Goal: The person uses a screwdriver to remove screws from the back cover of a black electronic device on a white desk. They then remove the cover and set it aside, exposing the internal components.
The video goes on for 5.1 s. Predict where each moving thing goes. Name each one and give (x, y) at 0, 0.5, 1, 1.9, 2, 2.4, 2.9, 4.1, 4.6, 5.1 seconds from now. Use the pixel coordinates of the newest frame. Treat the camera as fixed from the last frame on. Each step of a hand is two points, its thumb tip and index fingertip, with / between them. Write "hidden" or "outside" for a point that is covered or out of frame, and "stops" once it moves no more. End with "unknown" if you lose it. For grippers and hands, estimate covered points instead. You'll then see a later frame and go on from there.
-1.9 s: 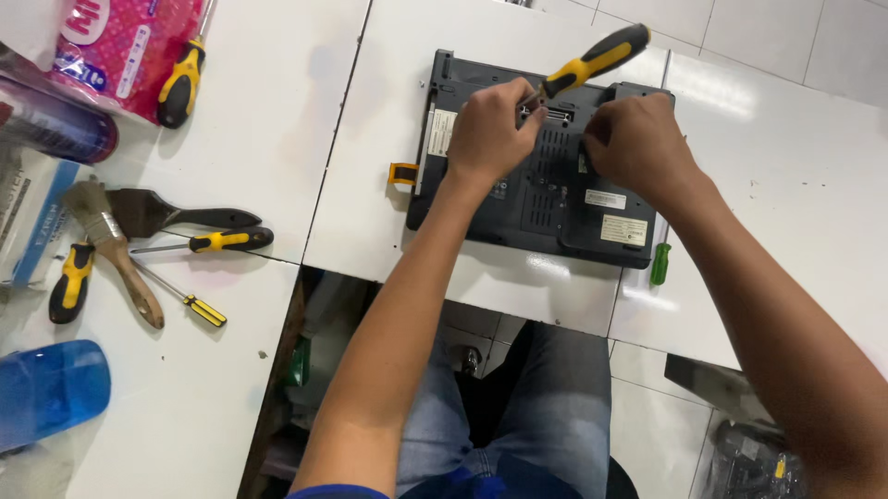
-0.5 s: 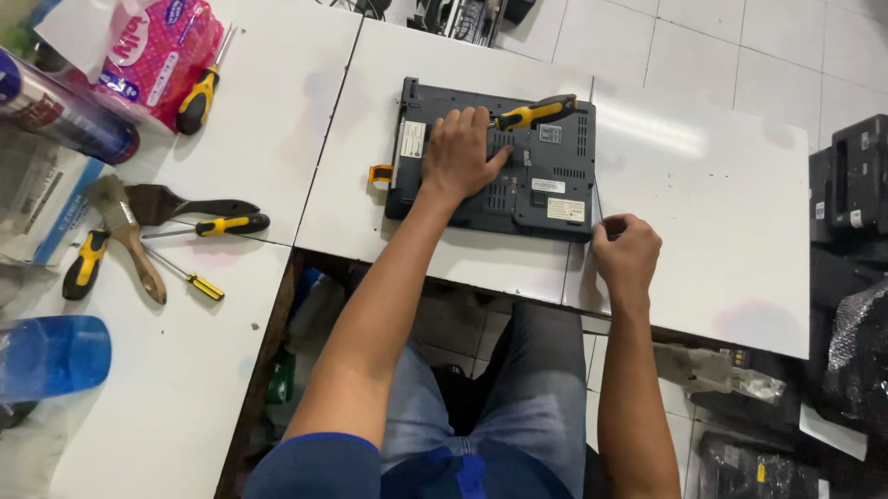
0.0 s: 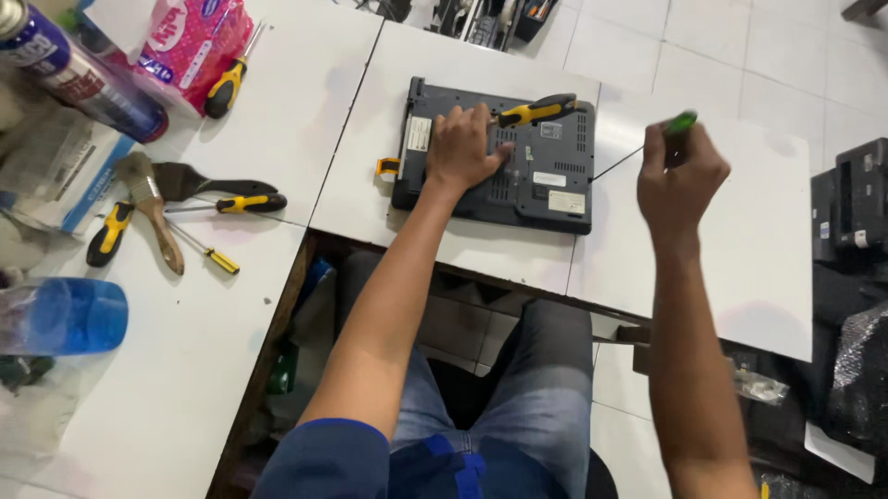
yellow and black handled screwdriver: (518, 116) (511, 156) (453, 77) (396, 102) stops
green handled screwdriver: (642, 148) (611, 103) (599, 98) (583, 96) (584, 94) (581, 95) (585, 98) (588, 94) stops
left hand: (509, 151)/(485, 131) (497, 151)/(497, 122) (464, 84)/(450, 74) (438, 135)/(390, 110) (444, 138)/(399, 103) (516, 163)/(514, 128) (521, 164)/(520, 132) stops
right hand: (654, 123)/(658, 134) (630, 78)/(622, 98) (610, 83)/(605, 95) (597, 72)/(596, 87) (597, 71)/(596, 87) (592, 73)/(596, 87) (602, 76)/(600, 92) (604, 71)/(603, 85) (601, 68)/(600, 84) (599, 58)/(604, 76)

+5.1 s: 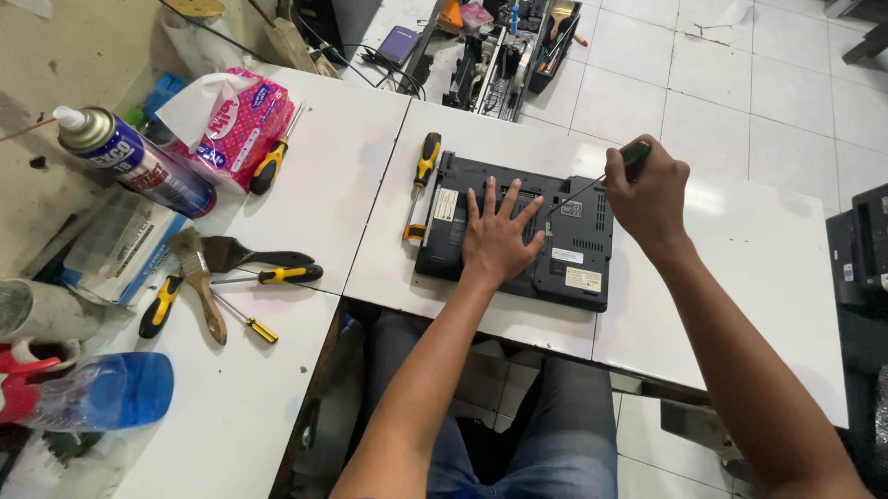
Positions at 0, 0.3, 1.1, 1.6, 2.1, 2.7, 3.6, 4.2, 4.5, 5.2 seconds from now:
green handled screwdriver: (601, 179) (599, 173) (586, 177) (589, 174) (590, 171) (608, 159) (577, 202) (576, 200) (577, 202) (562, 206)
left hand: (542, 233)/(540, 201) (542, 234)/(541, 200) (542, 233)/(540, 199) (541, 234)/(540, 201) (541, 231)/(541, 199) (542, 233)/(539, 202) (549, 190)/(547, 189) (553, 197)/(552, 193) (545, 193)/(542, 189) (528, 231)/(536, 215)
right hand: (615, 145)/(620, 160) (608, 148)/(623, 142) (589, 148)/(609, 144) (603, 141)/(609, 143) (603, 160)/(587, 139) (621, 162)/(616, 154) (578, 223)/(583, 219) (580, 221)/(582, 221) (580, 222)/(581, 221) (556, 224)/(558, 215)

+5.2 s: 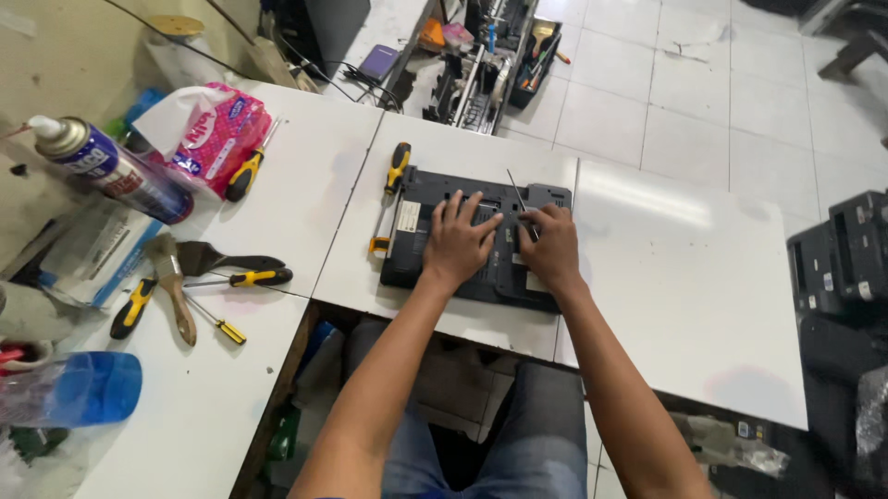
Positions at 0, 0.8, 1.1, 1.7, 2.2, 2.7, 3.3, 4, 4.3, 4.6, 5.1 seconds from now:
green handled screwdriver: (524, 211) (523, 219) (526, 226) (567, 213) (558, 212) (544, 211) (539, 187) (536, 184) (559, 169) (545, 185) (535, 189)
right hand: (519, 228)/(521, 220) (512, 218)/(513, 218) (532, 255)/(546, 246) (576, 198)/(582, 211) (568, 195)/(577, 210) (551, 206)/(555, 202) (548, 179)/(550, 168) (534, 173)/(546, 181) (565, 133)/(573, 157) (555, 149)/(560, 172) (538, 153)/(544, 172)

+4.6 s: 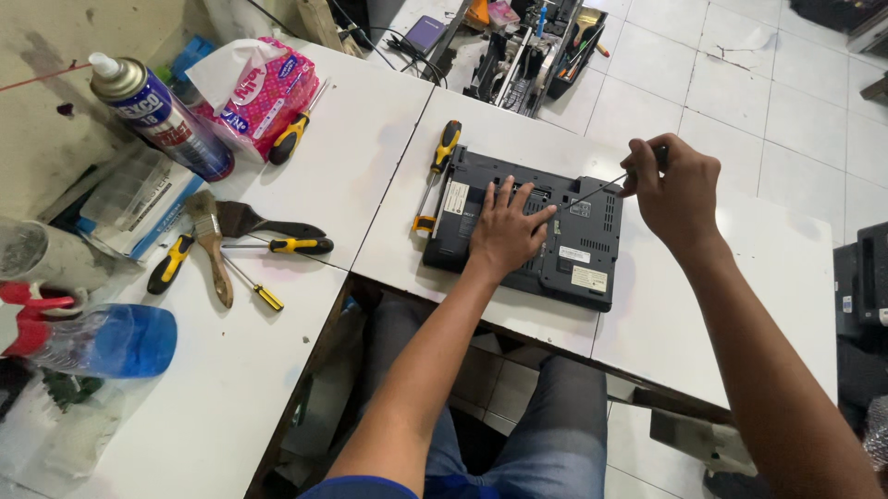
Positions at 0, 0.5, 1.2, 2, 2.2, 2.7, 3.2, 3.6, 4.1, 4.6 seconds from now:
green handled screwdriver: (616, 179) (604, 183) (602, 176) (602, 176) (608, 176) (603, 174) (607, 174) (601, 176) (598, 180) (600, 186)
right hand: (634, 142)/(633, 167) (615, 145)/(615, 166) (616, 143)/(624, 160) (609, 168)/(609, 155) (623, 146)/(627, 157) (604, 161)/(609, 153) (606, 150)/(621, 161) (609, 157)/(605, 160) (614, 174)/(606, 172) (627, 173)/(612, 181)

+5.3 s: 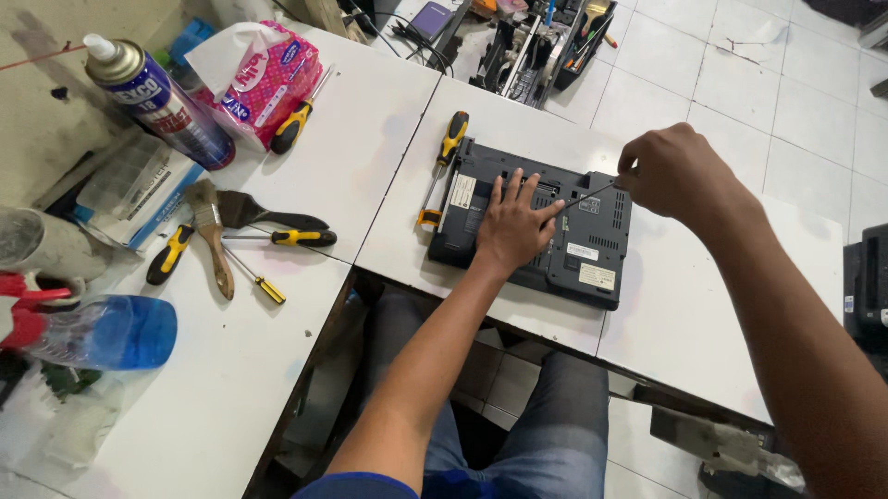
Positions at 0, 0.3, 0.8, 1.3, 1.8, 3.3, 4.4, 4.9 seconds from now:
green handled screwdriver: (610, 184) (630, 196) (642, 210) (623, 241) (620, 244) (621, 230) (571, 181) (571, 175)
right hand: (630, 171)/(625, 175) (658, 191)/(638, 197) (672, 215)/(656, 213) (653, 258)/(632, 243) (642, 261)/(625, 246) (632, 239)/(631, 246) (565, 201)/(570, 201) (560, 201)/(575, 199)

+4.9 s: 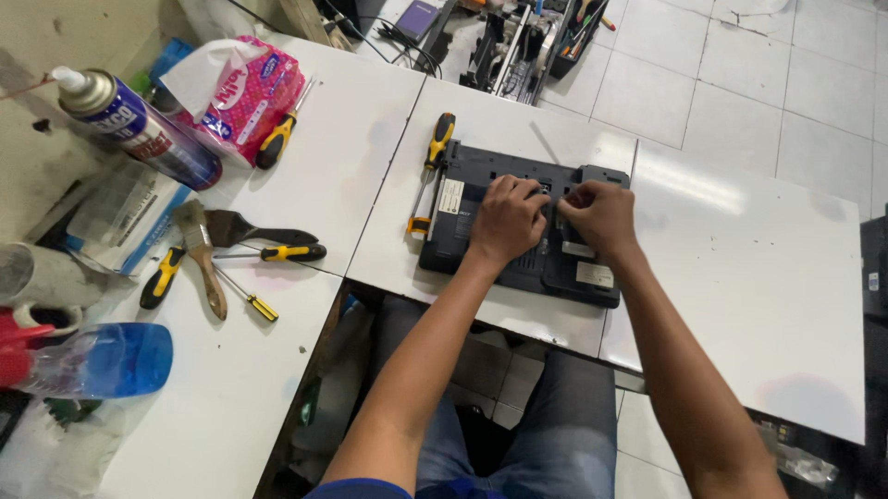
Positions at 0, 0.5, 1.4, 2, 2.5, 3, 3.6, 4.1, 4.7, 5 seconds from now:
green handled screwdriver: (563, 173) (631, 213) (623, 208) (597, 183) (608, 156) (602, 157) (610, 168) (566, 125) (541, 156) (532, 152)
left hand: (539, 211)/(547, 202) (538, 214)/(554, 201) (542, 214)/(553, 202) (586, 201)/(592, 192) (593, 189)/(595, 184) (596, 184)/(598, 181) (607, 197)/(592, 183) (556, 142)/(561, 134) (545, 202)/(537, 189) (539, 190)/(535, 184)
right hand: (553, 201)/(570, 198) (648, 215)/(651, 226) (645, 209)/(639, 216) (603, 173)/(595, 166) (611, 151)/(609, 110) (602, 153)/(609, 133) (626, 138)/(612, 143) (598, 188)/(594, 179) (564, 205)/(566, 199) (558, 205)/(565, 200)

